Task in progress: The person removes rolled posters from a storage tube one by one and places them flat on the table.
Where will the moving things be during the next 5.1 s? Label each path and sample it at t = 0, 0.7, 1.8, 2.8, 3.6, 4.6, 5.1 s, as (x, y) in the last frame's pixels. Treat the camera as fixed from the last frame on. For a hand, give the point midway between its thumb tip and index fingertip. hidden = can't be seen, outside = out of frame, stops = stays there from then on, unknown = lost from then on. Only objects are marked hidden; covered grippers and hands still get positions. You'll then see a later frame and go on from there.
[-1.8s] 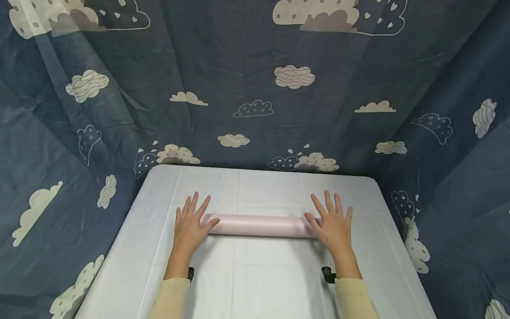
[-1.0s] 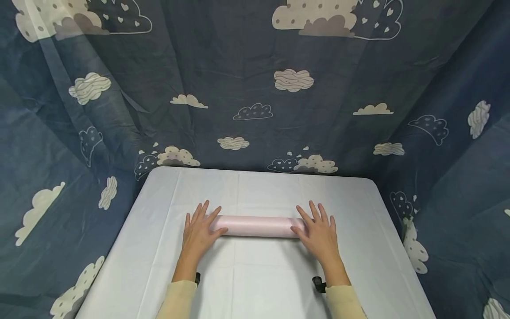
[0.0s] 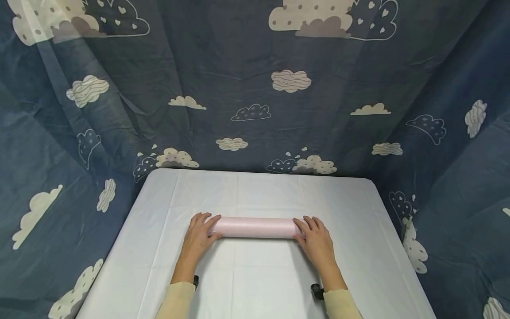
pink storage tube: (257, 228) (259, 227) (264, 225) (270, 224) (280, 223) (288, 223) (292, 225)
left hand: (228, 225) (230, 225) (239, 227) (247, 226) (252, 225) (260, 226) (262, 227)
right hand: (302, 227) (303, 226) (309, 219) (310, 215) (294, 219) (281, 224) (275, 227)

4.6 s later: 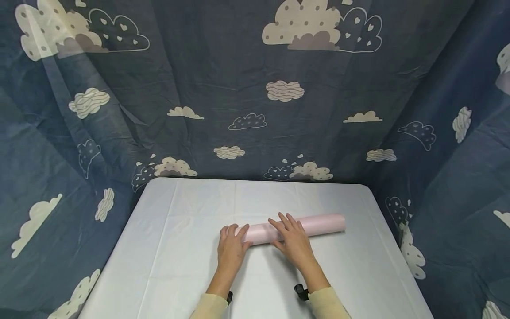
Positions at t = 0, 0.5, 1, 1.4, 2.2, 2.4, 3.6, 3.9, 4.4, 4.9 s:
left hand: (258, 232) (259, 233) (259, 233) (252, 232) (236, 230) (238, 230) (234, 231) stops

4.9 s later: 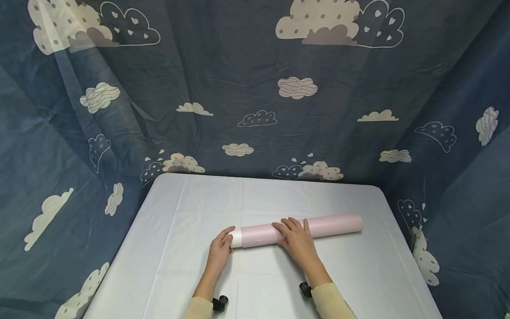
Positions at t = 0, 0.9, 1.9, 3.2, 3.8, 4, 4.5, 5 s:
pink storage tube: (303, 229) (308, 229) (312, 228) (320, 227) (322, 226) stops
left hand: (241, 229) (240, 229) (235, 230) (229, 230) (227, 230) (227, 230) (224, 231) (221, 231)
right hand: (283, 232) (288, 231) (293, 231) (300, 229) (303, 228) stops

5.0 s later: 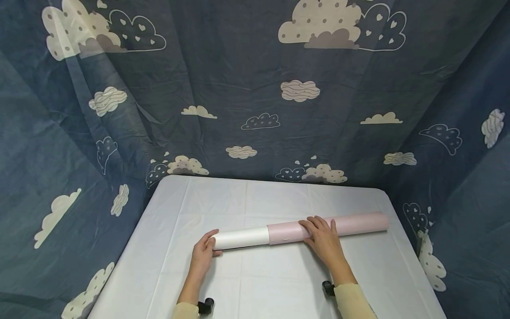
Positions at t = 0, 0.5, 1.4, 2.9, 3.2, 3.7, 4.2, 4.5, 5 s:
white rolled poster: (241, 238) (240, 238) (236, 239) (228, 241) (226, 241) (222, 241) (219, 241) (217, 242) (214, 243)
left hand: (224, 233) (221, 233) (212, 235) (196, 238) (191, 238) (182, 239) (177, 240) (173, 241) (165, 243)

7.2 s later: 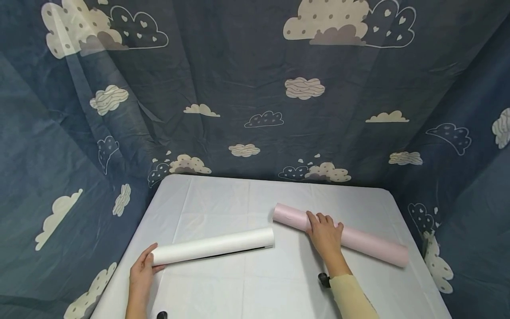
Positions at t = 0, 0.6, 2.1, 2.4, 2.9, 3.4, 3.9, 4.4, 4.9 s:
pink storage tube: (338, 234) (338, 236) (337, 236) (337, 236) (338, 237) (338, 238) (333, 229) (320, 219) (313, 213)
right hand: (314, 220) (314, 219) (352, 230) (369, 239) (379, 252) (380, 253) (374, 244) (361, 229) (354, 222)

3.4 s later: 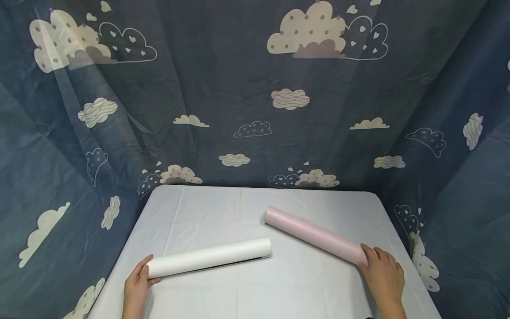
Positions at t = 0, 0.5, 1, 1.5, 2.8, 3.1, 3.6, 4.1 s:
pink storage tube: (328, 242) (323, 233) (310, 224) (303, 218) (284, 209) (280, 206) (273, 203) (272, 202)
right hand: (369, 254) (362, 246) (350, 232) (343, 225) (322, 210) (318, 207) (311, 202) (309, 202)

